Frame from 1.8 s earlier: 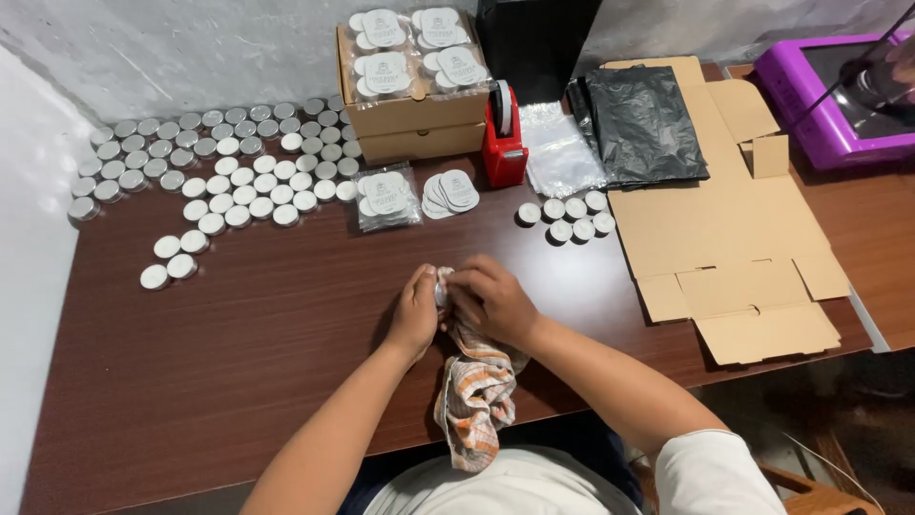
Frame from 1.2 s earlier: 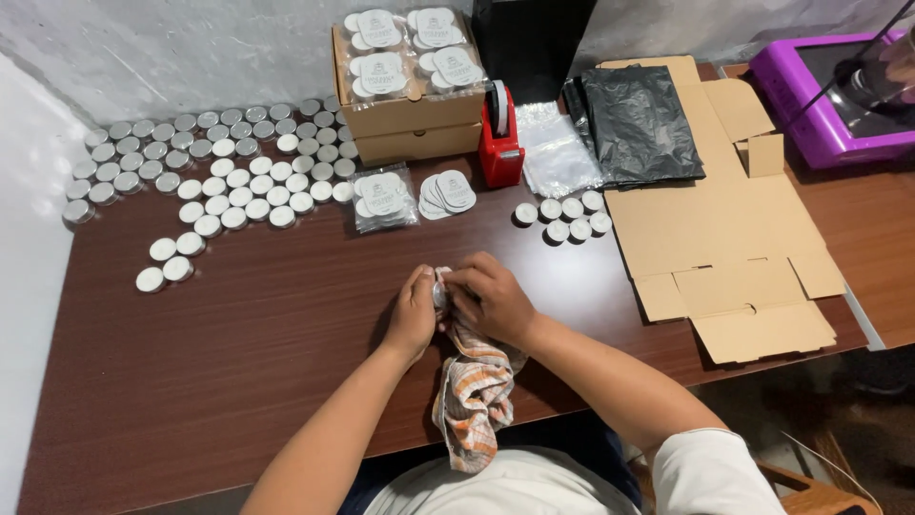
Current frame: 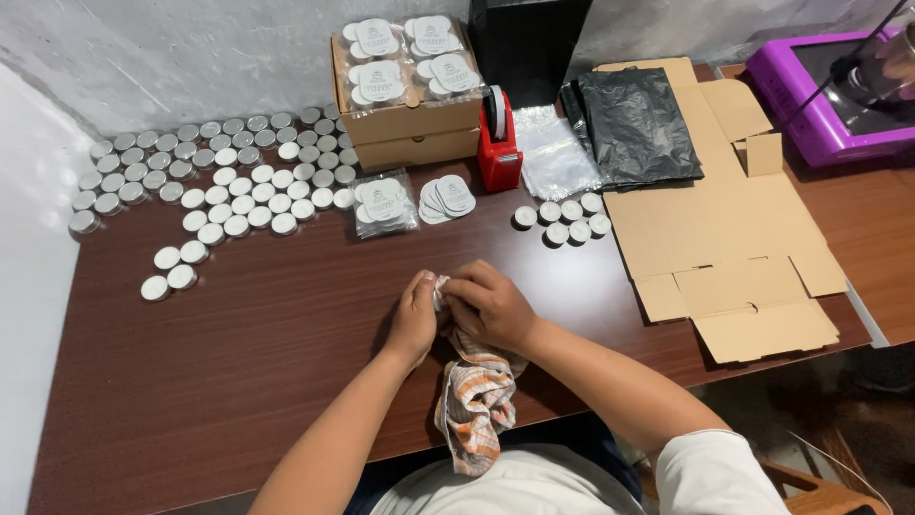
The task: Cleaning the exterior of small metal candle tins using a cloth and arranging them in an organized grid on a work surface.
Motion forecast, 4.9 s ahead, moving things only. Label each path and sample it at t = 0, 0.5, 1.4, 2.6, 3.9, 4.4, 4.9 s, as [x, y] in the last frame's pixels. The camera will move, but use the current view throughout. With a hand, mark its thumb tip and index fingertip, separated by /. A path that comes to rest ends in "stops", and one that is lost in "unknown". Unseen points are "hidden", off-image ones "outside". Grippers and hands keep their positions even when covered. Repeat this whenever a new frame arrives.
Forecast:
left hand: [436, 271]/[441, 271] [432, 275]/[445, 292] [432, 271]/[444, 290] [428, 275]/[444, 292] [429, 278]/[443, 293] [437, 275]/[443, 274] [434, 279]/[444, 297]

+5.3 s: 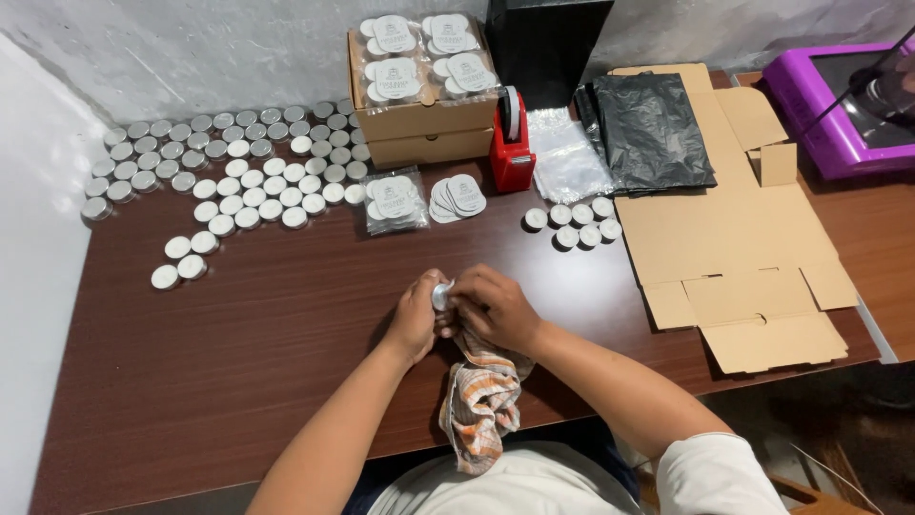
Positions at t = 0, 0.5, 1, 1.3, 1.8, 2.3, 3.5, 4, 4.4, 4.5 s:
small metal candle tin: [440, 296] [444, 298] [446, 296] [444, 299] [443, 296] [441, 295] [457, 288] stops
left hand: [437, 274]/[448, 288] [443, 282]/[452, 301] [442, 280]/[450, 297] [443, 283]/[451, 300] [437, 279]/[445, 297] [435, 275]/[449, 289] [467, 301]/[459, 269] stops
right hand: [452, 298]/[450, 294] [445, 310]/[443, 307] [447, 305]/[447, 300] [444, 315]/[442, 311] [445, 312]/[445, 307] [465, 270]/[460, 267] [468, 286]/[459, 292] [463, 295]/[456, 301] [465, 292]/[458, 291] [466, 289]/[456, 289]

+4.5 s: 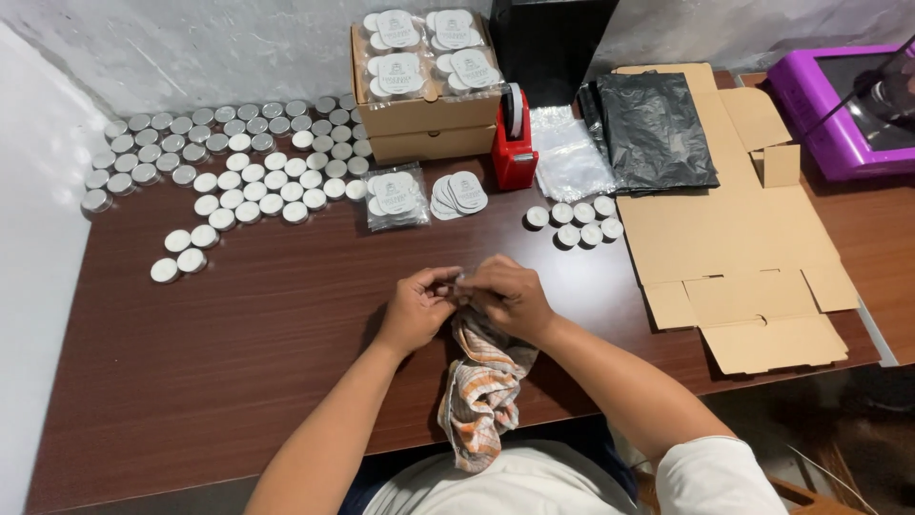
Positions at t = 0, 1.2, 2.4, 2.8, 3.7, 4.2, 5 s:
left hand: [466, 299]/[462, 270] [465, 297]/[458, 268] [461, 295]/[473, 272] [457, 286]/[466, 263] [457, 281]/[459, 257] [460, 283]/[465, 260] [448, 275]/[455, 256]
right hand: [467, 286]/[458, 286] [464, 297]/[456, 296] [464, 299]/[464, 268] [464, 298]/[462, 252] [471, 282]/[461, 277] [475, 271]/[465, 268] [462, 288]/[454, 283]

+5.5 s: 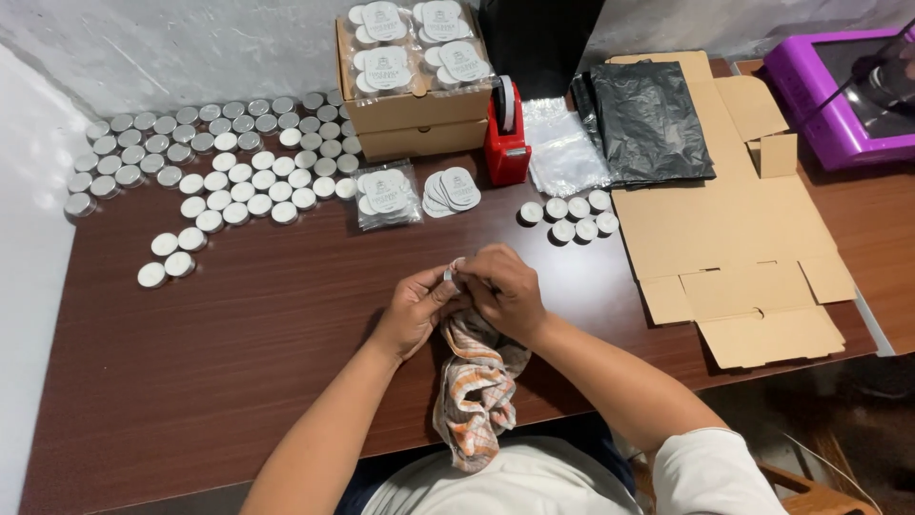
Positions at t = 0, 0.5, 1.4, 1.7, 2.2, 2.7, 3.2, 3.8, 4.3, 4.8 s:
orange and white plaid cloth: [478, 379] [476, 377] [475, 381] [476, 381] [477, 373] [480, 367] [480, 369] [481, 370] [478, 357] [478, 358]
small metal candle tin: [450, 273] [445, 269] [444, 267] [439, 264] [444, 269] [536, 225] [541, 230] stops
left hand: [456, 280]/[464, 261] [442, 272]/[453, 253] [441, 270]/[453, 253] [430, 266]/[445, 250] [432, 265]/[452, 251] [489, 321]/[483, 284] [487, 325]/[482, 288] [472, 306]/[477, 279] [333, 212]/[316, 191] [316, 205]/[302, 178]
right hand: [466, 270]/[457, 264] [466, 276]/[459, 274] [459, 284]/[452, 283] [457, 288]/[447, 293] [464, 285]/[460, 250] [530, 240]/[535, 206] [544, 242]/[550, 221] [475, 290]/[465, 272] [473, 259]/[469, 250] [474, 259]/[468, 252]

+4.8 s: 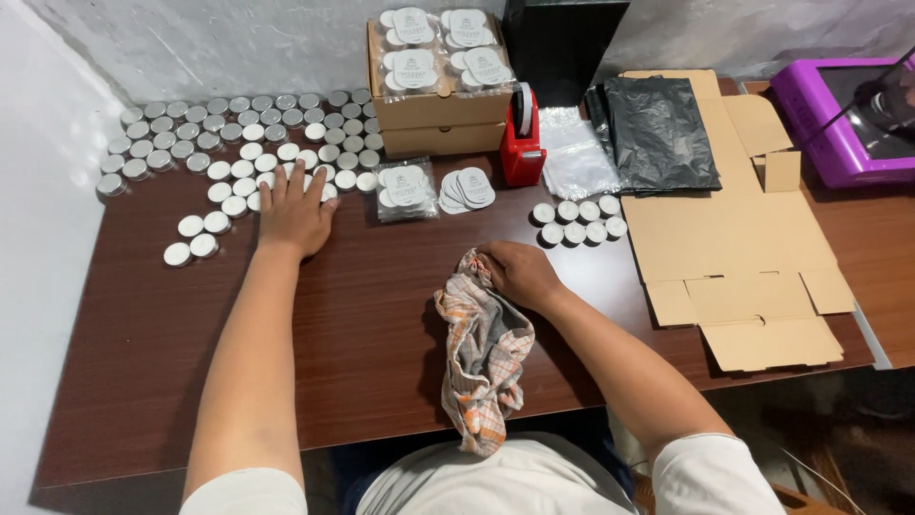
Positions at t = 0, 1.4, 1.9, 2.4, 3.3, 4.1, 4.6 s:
bunch of white candle tins: [302, 185] [322, 299] stops
small metal candle tin: hidden [354, 321] [347, 316] [344, 306] [450, 238] [462, 260] [460, 260]
left hand: [334, 196]/[322, 170] [366, 329]/[359, 292] [366, 309]/[356, 285] [372, 315]/[361, 297] [434, 211]/[463, 227] [443, 233]/[466, 259] [436, 232]/[461, 258]
right hand: [483, 256]/[477, 249] [501, 238]/[493, 233] [494, 245]/[490, 239] [492, 247]/[489, 242] [531, 236]/[522, 227] [470, 277]/[457, 267] [472, 274]/[459, 264]

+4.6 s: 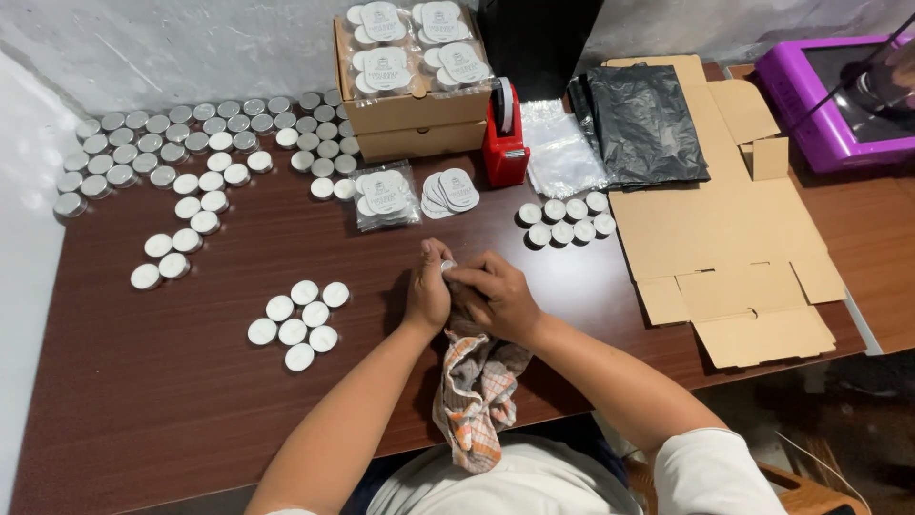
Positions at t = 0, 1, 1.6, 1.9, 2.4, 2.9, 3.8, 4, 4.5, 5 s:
orange and white plaid cloth: [478, 382] [478, 384] [478, 382] [477, 382] [476, 382] [476, 386] [483, 361] stops
small metal candle tin: [448, 267] [448, 271] [451, 270] [449, 272] [445, 269] [441, 268] [432, 260] [438, 253] [461, 253] [467, 263]
left hand: [421, 241]/[448, 265] [443, 254]/[450, 267] [450, 253]/[455, 267] [449, 251]/[456, 264] [441, 246]/[453, 258] [439, 249]/[450, 258] [427, 238]/[443, 246] [425, 234]/[443, 239] [467, 264]/[464, 236] [472, 272]/[466, 247]
right hand: [460, 283]/[446, 273] [447, 291]/[448, 283] [452, 277]/[449, 277] [454, 271]/[451, 273] [455, 275]/[449, 276] [446, 290]/[442, 294] [495, 241]/[489, 234] [491, 242]/[489, 232] [483, 252]/[475, 235] [481, 256]/[469, 242]

